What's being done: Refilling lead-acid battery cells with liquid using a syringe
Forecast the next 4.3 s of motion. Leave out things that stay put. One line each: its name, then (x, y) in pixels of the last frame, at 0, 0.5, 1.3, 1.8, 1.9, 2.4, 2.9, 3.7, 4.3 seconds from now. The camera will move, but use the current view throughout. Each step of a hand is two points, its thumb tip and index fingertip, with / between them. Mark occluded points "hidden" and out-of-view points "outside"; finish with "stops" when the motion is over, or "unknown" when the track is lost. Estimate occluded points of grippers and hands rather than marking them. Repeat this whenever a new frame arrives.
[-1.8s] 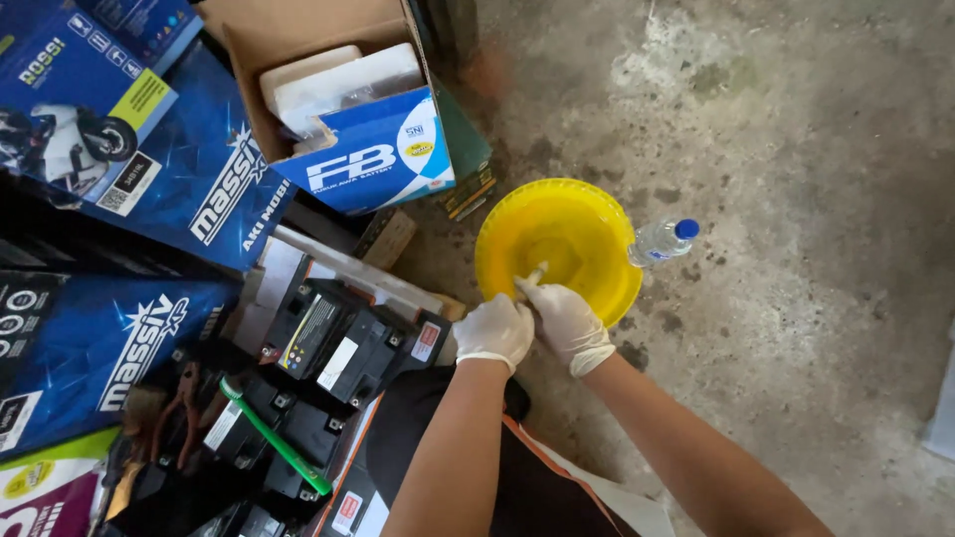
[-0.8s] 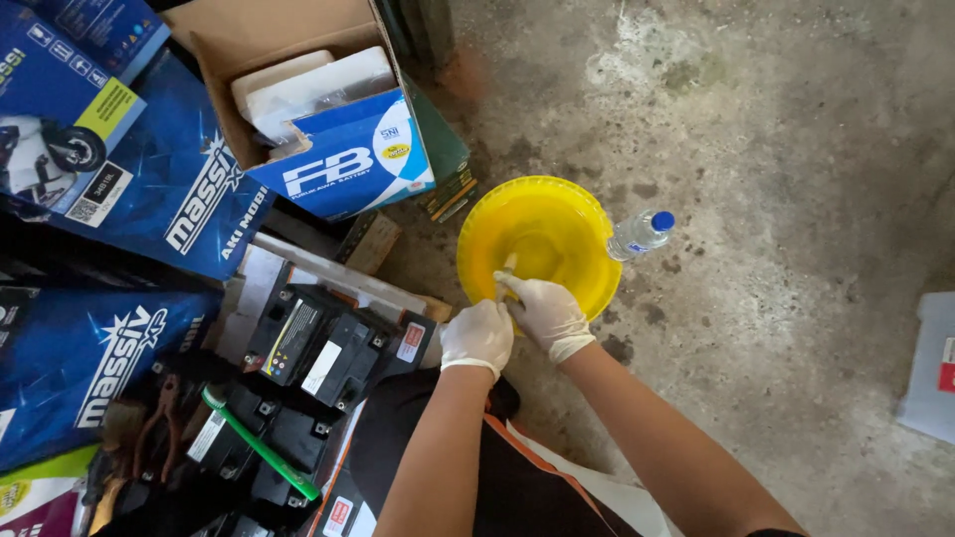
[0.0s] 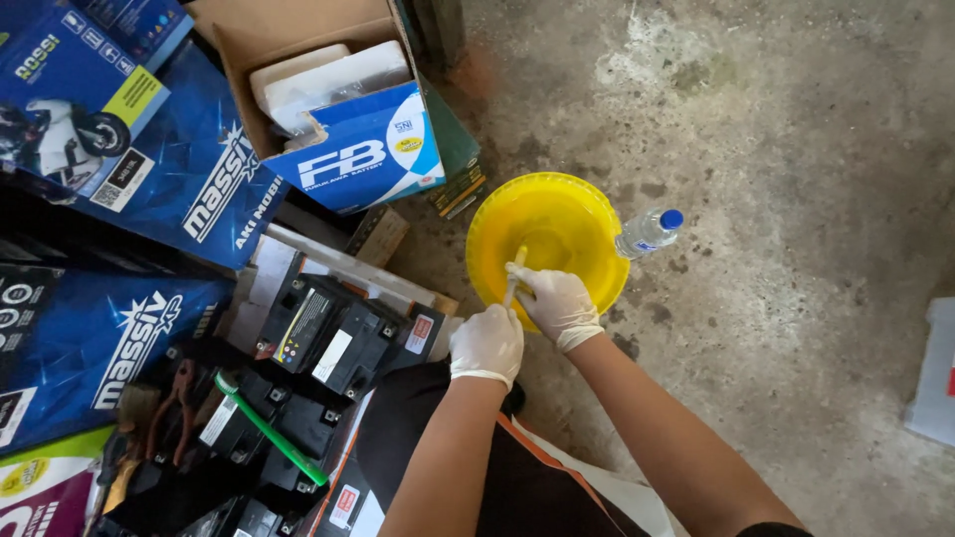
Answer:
right hand: (517, 291)/(513, 274) (523, 293)/(536, 243) (524, 296)/(550, 285) (523, 297)/(550, 288) (523, 298)/(550, 289) (526, 299)/(551, 284) (524, 297)/(554, 279) (525, 298)/(551, 251) (525, 294)/(521, 277)

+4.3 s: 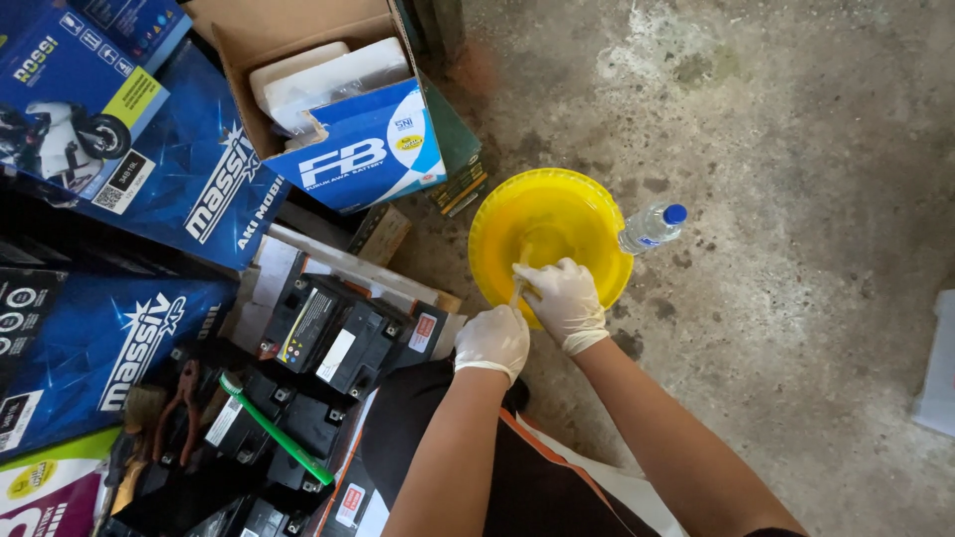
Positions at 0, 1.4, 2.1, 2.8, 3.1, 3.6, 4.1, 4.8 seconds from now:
clear plastic syringe with green needle hub: (519, 276) (525, 270) (529, 273) (549, 264) (484, 337) outside outside outside
left hand: (515, 313)/(508, 333) (533, 317)/(517, 337) (531, 318)/(520, 337) (515, 335)/(501, 315) (391, 466)/(382, 423) outside outside outside
right hand: (523, 290)/(519, 273) (529, 283)/(525, 264) (531, 287)/(532, 267) (552, 286)/(549, 258) (504, 362)/(489, 320) outside outside outside

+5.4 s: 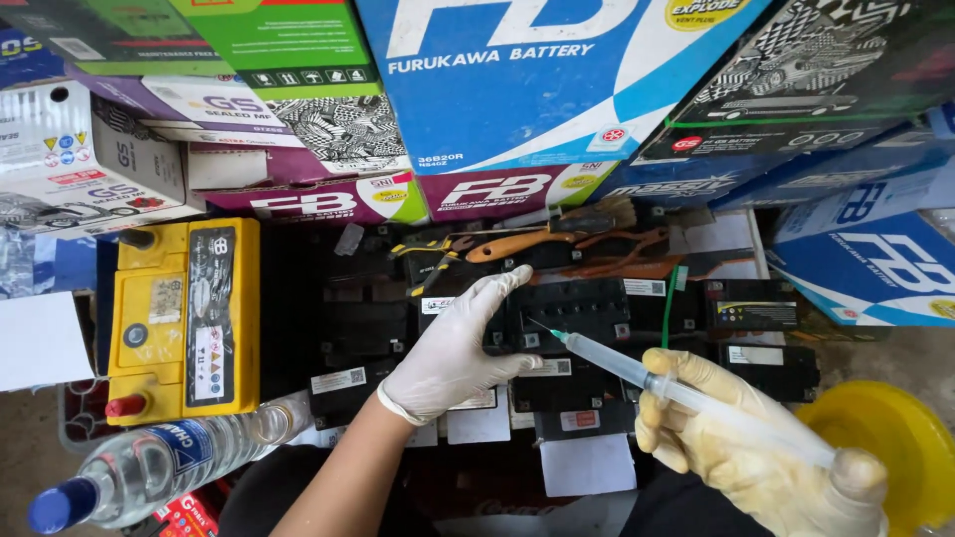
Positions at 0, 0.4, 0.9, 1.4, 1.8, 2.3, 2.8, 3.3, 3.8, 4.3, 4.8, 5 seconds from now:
clear plastic syringe with green needle hub: (652, 382) (650, 381) (635, 369) (635, 362) (634, 361) (637, 356) stops
right hand: (855, 462)/(645, 359) (851, 455)/(653, 357) (828, 422)/(627, 347) (849, 411)/(619, 339) (824, 413)/(618, 338) (815, 384)/(631, 335) (814, 381)/(633, 335) (813, 371)/(634, 336) (818, 366)/(637, 335) (811, 364)/(639, 332) stops

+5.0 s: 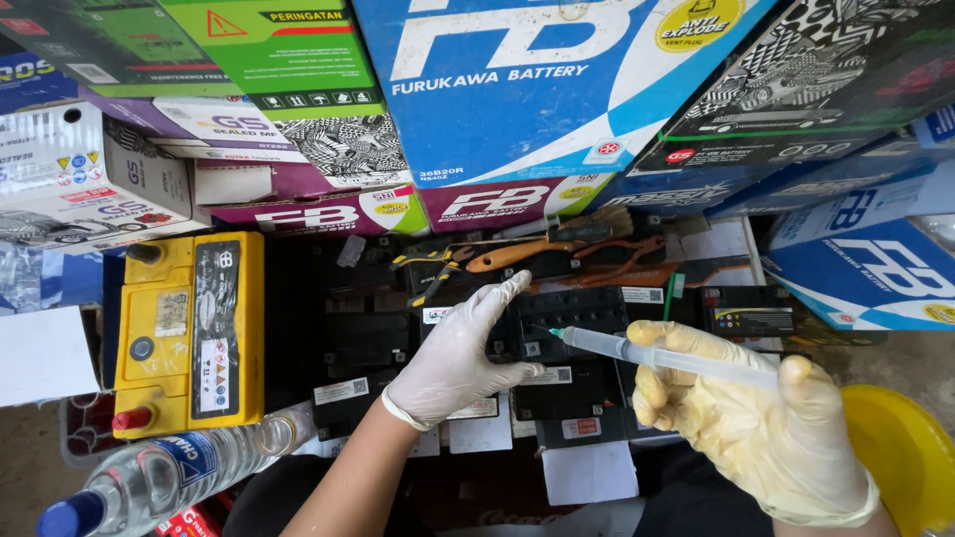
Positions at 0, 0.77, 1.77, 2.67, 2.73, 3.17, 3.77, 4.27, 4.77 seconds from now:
right hand: (796, 361)/(636, 339) (791, 355)/(635, 339) (786, 383)/(627, 345) (790, 361)/(632, 337) (788, 358)/(634, 335) (770, 376)/(629, 340) (762, 374)/(629, 343) (759, 376)/(628, 342) (771, 368)/(624, 338)

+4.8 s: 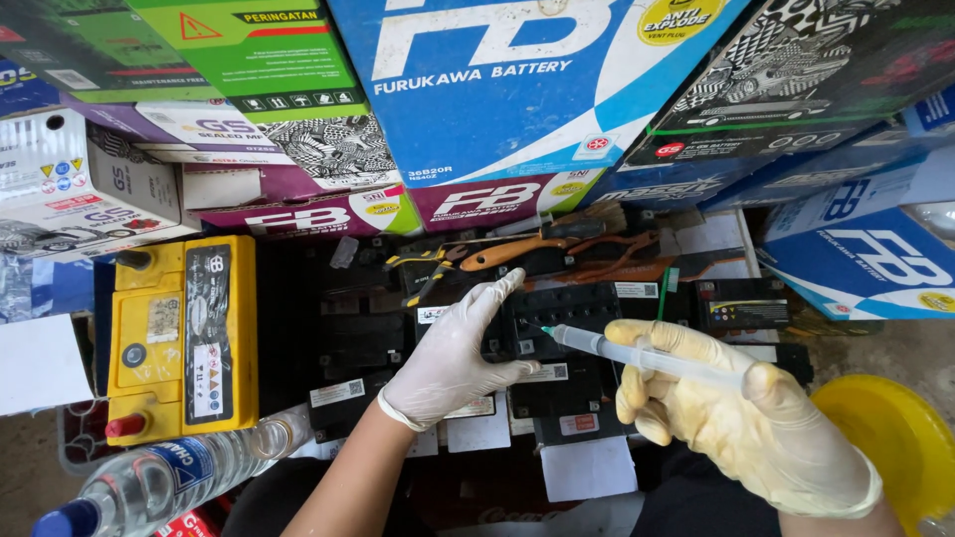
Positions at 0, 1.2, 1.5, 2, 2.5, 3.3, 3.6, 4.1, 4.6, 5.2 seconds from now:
clear plastic syringe with green needle hub: (621, 352) (550, 257) (544, 258) (563, 259) (565, 257) (590, 254) (619, 262) (605, 269) (643, 265) (626, 267)
left hand: (531, 374)/(522, 274) (539, 307)/(553, 273) (532, 262)/(559, 274) (549, 276)/(579, 249) (549, 276)/(577, 260) (546, 285)/(565, 236) (477, 249)/(505, 209) (515, 265)/(541, 231) (475, 250)/(509, 228) (511, 280)/(527, 252)
right hand: (761, 364)/(616, 336) (560, 244)/(544, 199) (551, 242)/(528, 220) (567, 239)/(545, 209) (573, 238)/(552, 218) (630, 233)/(625, 185) (732, 229)/(708, 192) (676, 243)/(649, 217) (792, 223)/(753, 181) (723, 227)/(712, 193)

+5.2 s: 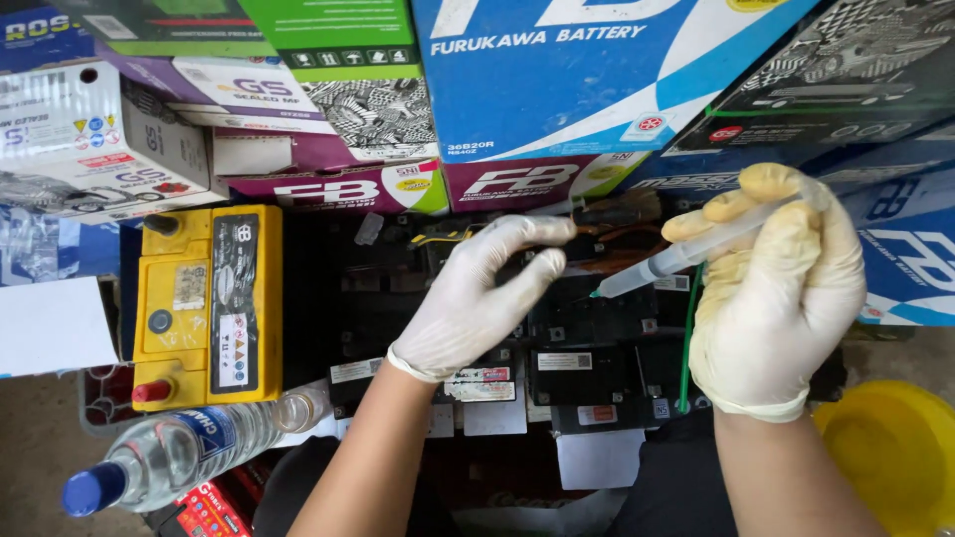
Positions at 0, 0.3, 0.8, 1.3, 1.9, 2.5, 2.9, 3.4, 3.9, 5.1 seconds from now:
left hand: (551, 265)/(568, 237) (541, 275)/(558, 247) (548, 264)/(562, 241) (539, 288)/(556, 266) (522, 284)/(536, 258) (525, 286)/(539, 260) stops
right hand: (793, 219)/(782, 182) (800, 207)/(765, 177) (820, 204)/(786, 170) (824, 212)/(788, 175) (792, 206)/(766, 175) (804, 205)/(781, 170) (792, 209)/(771, 176) (800, 208)/(774, 174) (790, 209)/(759, 177) (794, 206)/(768, 176)

